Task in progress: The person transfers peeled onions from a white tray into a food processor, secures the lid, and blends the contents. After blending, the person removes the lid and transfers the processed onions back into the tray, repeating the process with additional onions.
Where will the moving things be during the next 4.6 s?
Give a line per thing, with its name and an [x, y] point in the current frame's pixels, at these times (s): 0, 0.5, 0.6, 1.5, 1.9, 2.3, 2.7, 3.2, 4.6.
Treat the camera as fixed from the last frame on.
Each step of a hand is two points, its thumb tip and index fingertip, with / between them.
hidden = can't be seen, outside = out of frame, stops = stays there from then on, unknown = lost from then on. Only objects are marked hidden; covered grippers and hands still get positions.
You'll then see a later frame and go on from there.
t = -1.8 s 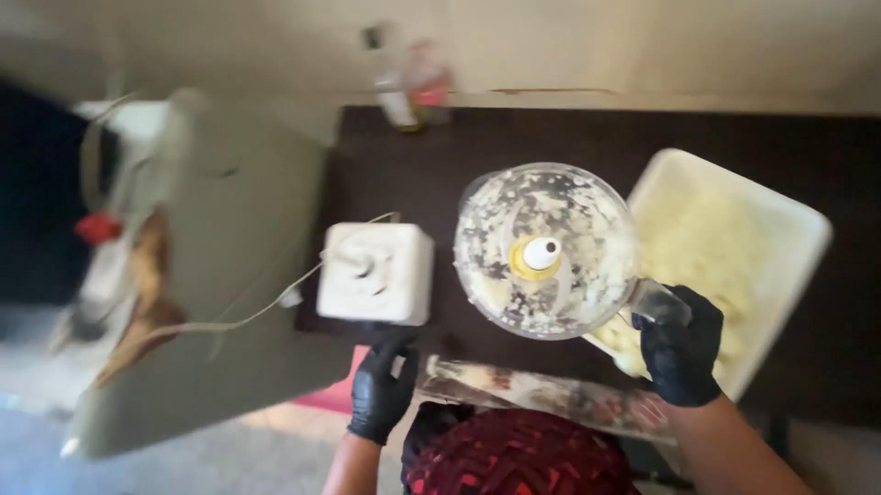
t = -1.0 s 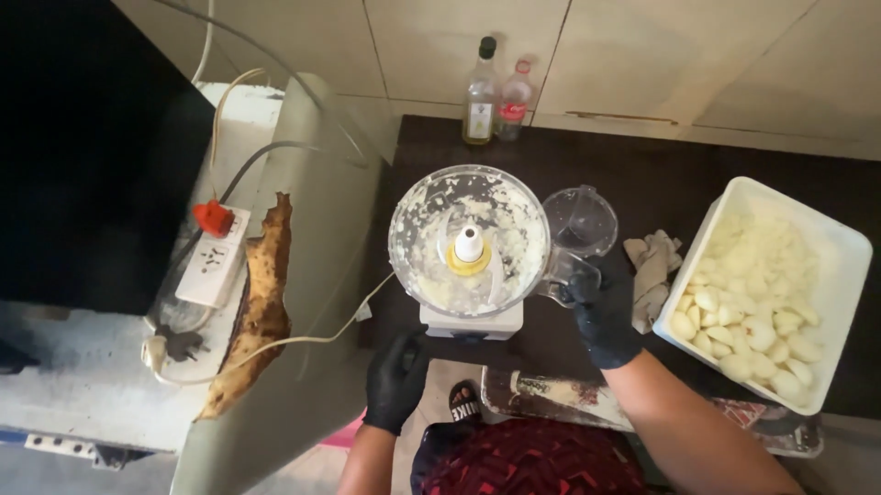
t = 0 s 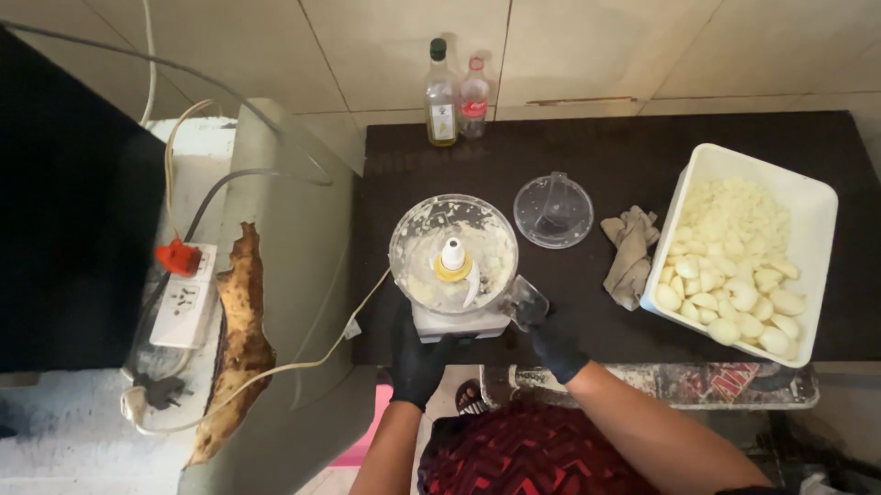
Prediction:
clear food processor bowl: [453, 256] [446, 268] [452, 265] [456, 261] [440, 271] stops
left hand: [453, 333]/[410, 300] [457, 331]/[416, 303] [460, 327]/[415, 301] [455, 322]/[407, 302] [453, 326]/[385, 286] [457, 327]/[393, 282] [423, 345]/[406, 314] [506, 406]/[503, 381] [702, 319]/[682, 309]
right hand: [520, 303]/[529, 288] [537, 289]/[533, 271] [535, 297]/[530, 283] [496, 306]/[498, 266] [483, 308]/[489, 273] [495, 300]/[487, 263] [496, 285]/[482, 224] [672, 321]/[681, 287] [741, 290]/[741, 281]

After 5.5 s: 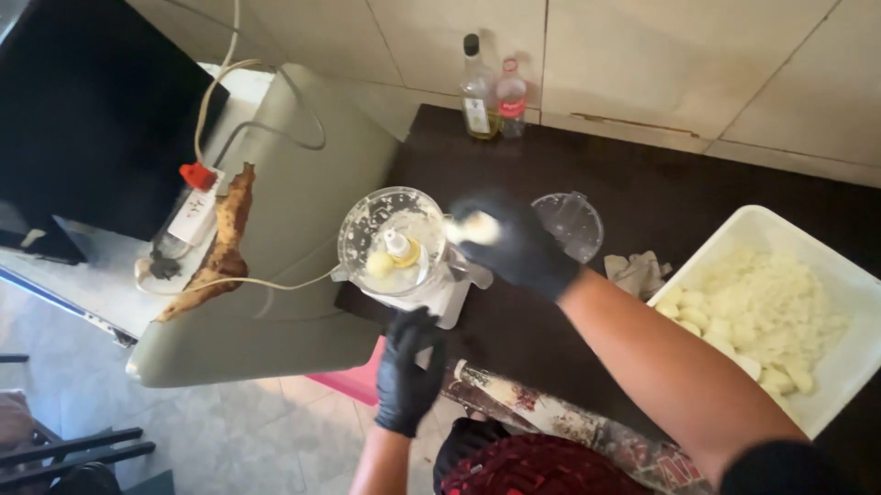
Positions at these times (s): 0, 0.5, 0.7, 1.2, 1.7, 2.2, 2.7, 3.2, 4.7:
handful of peeled onions: [475, 228] [437, 237] hidden hidden hidden hidden hidden hidden hidden
peeled onion piece: hidden hidden hidden hidden [631, 370] [556, 393] [565, 394] [554, 394] [435, 284]
handful of peeled onions: hidden hidden hidden hidden hidden [708, 340] [707, 340] [703, 345] [668, 275]
left hand: [434, 340]/[434, 322] [464, 369]/[468, 349] [514, 376]/[521, 359] [634, 396]/[653, 394] [637, 351]/[643, 345] [560, 377]/[559, 369] [568, 380]/[568, 374] [562, 410]/[561, 378] [448, 295]/[441, 274]
right hand: [462, 246]/[458, 214] [552, 230]/[552, 195] [739, 333]/[756, 315] [792, 373]/[782, 372] [700, 363]/[690, 335] [710, 359]/[709, 317] [703, 360]/[701, 325] [711, 365]/[694, 338] [665, 257]/[663, 258]

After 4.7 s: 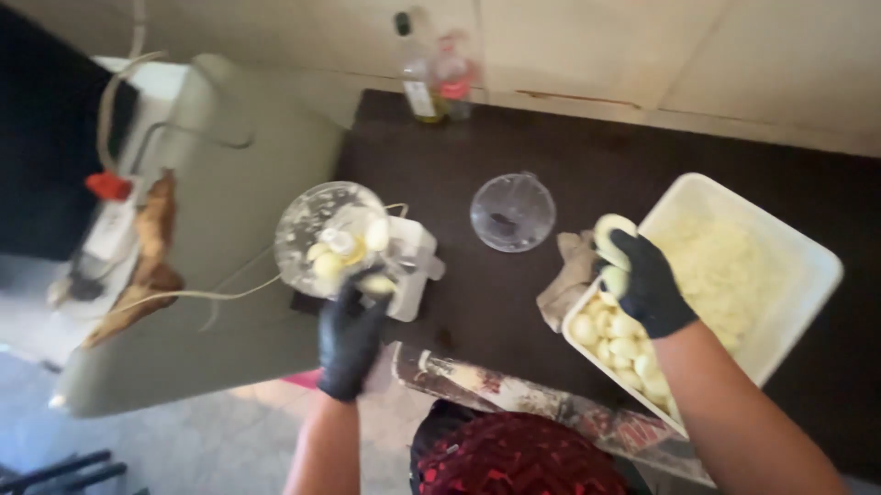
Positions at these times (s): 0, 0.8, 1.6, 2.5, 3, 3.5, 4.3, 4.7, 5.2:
handful of peeled onions: [614, 252] [348, 228] hidden hidden hidden hidden hidden hidden hidden
handful of peeled onions: hidden hidden [623, 283] [631, 290] [673, 303] [376, 226] [338, 245] hidden hidden
left hand: [390, 294]/[382, 273] [335, 327]/[334, 318] [494, 385]/[502, 375] [507, 393]/[511, 386] [500, 390]/[505, 383] [462, 392]/[466, 380] [476, 393]/[484, 386] [499, 395]/[506, 390] [501, 404]/[508, 398]
right hand: [609, 235]/[607, 235] [494, 214]/[488, 203] [620, 292]/[630, 268] [637, 310]/[636, 283] [668, 311]/[666, 286] [362, 247]/[356, 207] [759, 314]/[755, 313] [688, 339]/[699, 311] [677, 336]/[692, 320]

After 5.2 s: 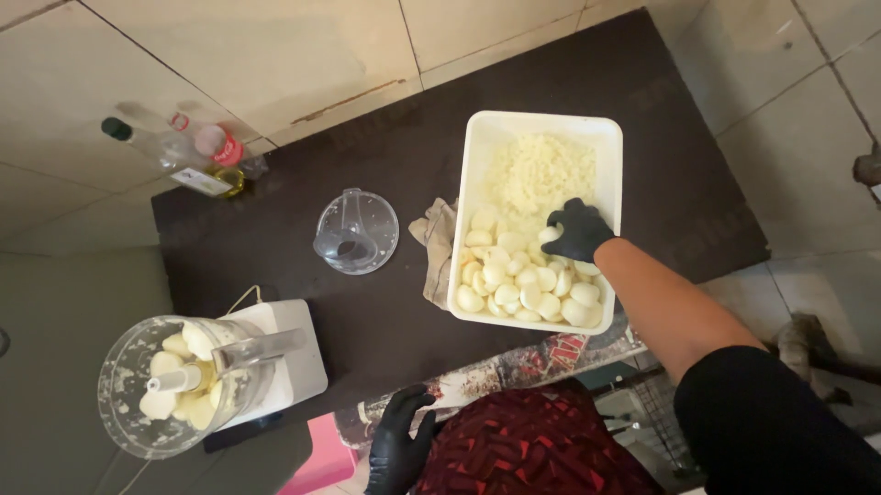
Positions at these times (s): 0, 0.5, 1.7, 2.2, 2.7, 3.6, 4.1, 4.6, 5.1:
handful of peeled onions: [551, 234] [551, 236] [544, 250] [541, 244] [544, 246] [276, 311] [126, 420] hidden hidden
left hand: [429, 409]/[431, 399] [431, 411]/[434, 400] [439, 407]/[442, 395] [438, 403]/[441, 392] [439, 401]/[442, 390] [420, 418]/[421, 406] [388, 453]/[391, 441] [386, 438]/[385, 420] [415, 415]/[418, 402]
right hand: [542, 249]/[548, 227] [543, 254]/[542, 230] [544, 265]/[538, 223] [539, 259]/[530, 238] [545, 262]/[533, 240] [253, 307]/[231, 283] [85, 378]/[79, 366] [339, 225]/[327, 229] [553, 271]/[552, 234]

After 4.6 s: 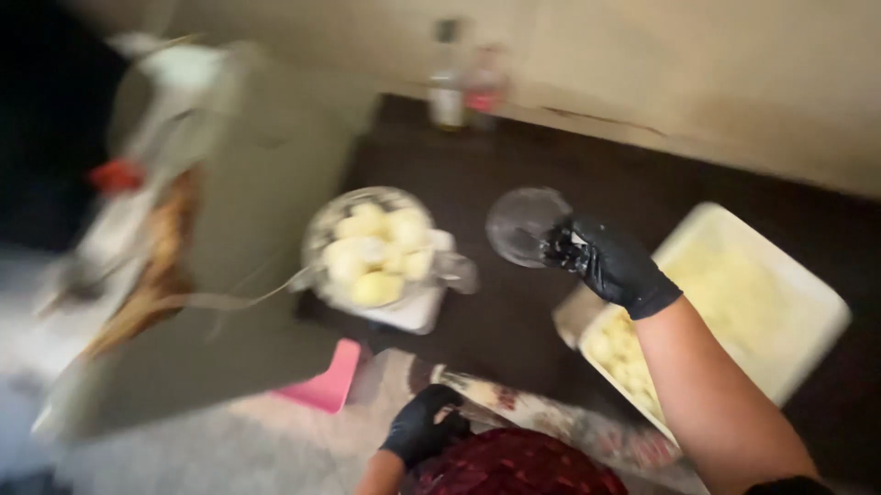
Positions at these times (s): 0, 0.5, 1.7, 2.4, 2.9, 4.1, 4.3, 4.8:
handful of peeled onions: hidden hidden [674, 360] [729, 357] [456, 256] hidden hidden hidden
left hand: [457, 413]/[460, 397] [497, 411]/[503, 402] [513, 425]/[514, 415] [504, 430]/[504, 419] [485, 428]/[489, 416] [495, 425]/[496, 414] [497, 434]/[492, 429] [507, 431]/[503, 420]
right hand: [581, 217]/[561, 214] [698, 372]/[708, 338] [664, 384]/[665, 349] [718, 353]/[711, 335] [453, 258]/[443, 232] [702, 359]/[712, 336] [678, 354]/[707, 318] [681, 338]/[689, 329]

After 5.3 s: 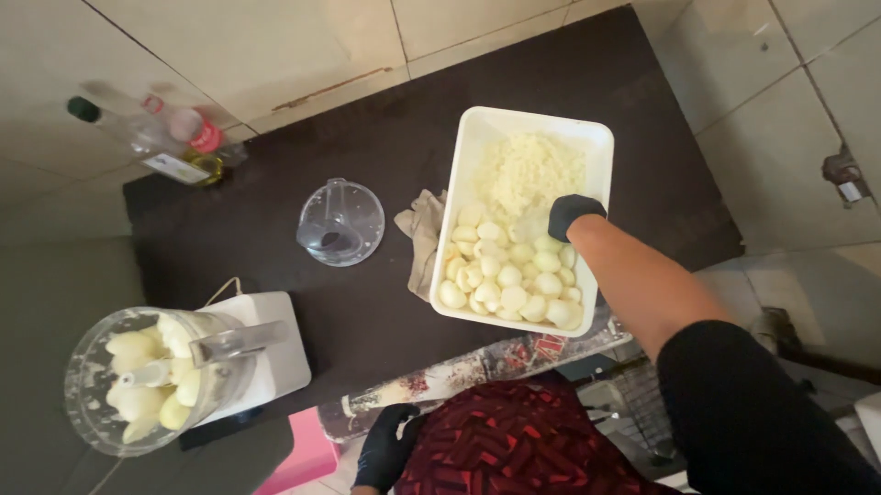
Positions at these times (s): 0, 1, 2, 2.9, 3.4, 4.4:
handful of peeled onions: [562, 223] [563, 208] [181, 344] [109, 393] hidden hidden
left hand: [417, 419]/[416, 415] [391, 461]/[399, 452] [224, 492]/[227, 472] outside [111, 402]/[79, 384] [111, 397]/[81, 370]
right hand: [562, 221]/[567, 224] [548, 188]/[572, 175] [144, 326]/[164, 316] [376, 301]/[377, 289] [498, 282]/[507, 255] [465, 278]/[456, 248]

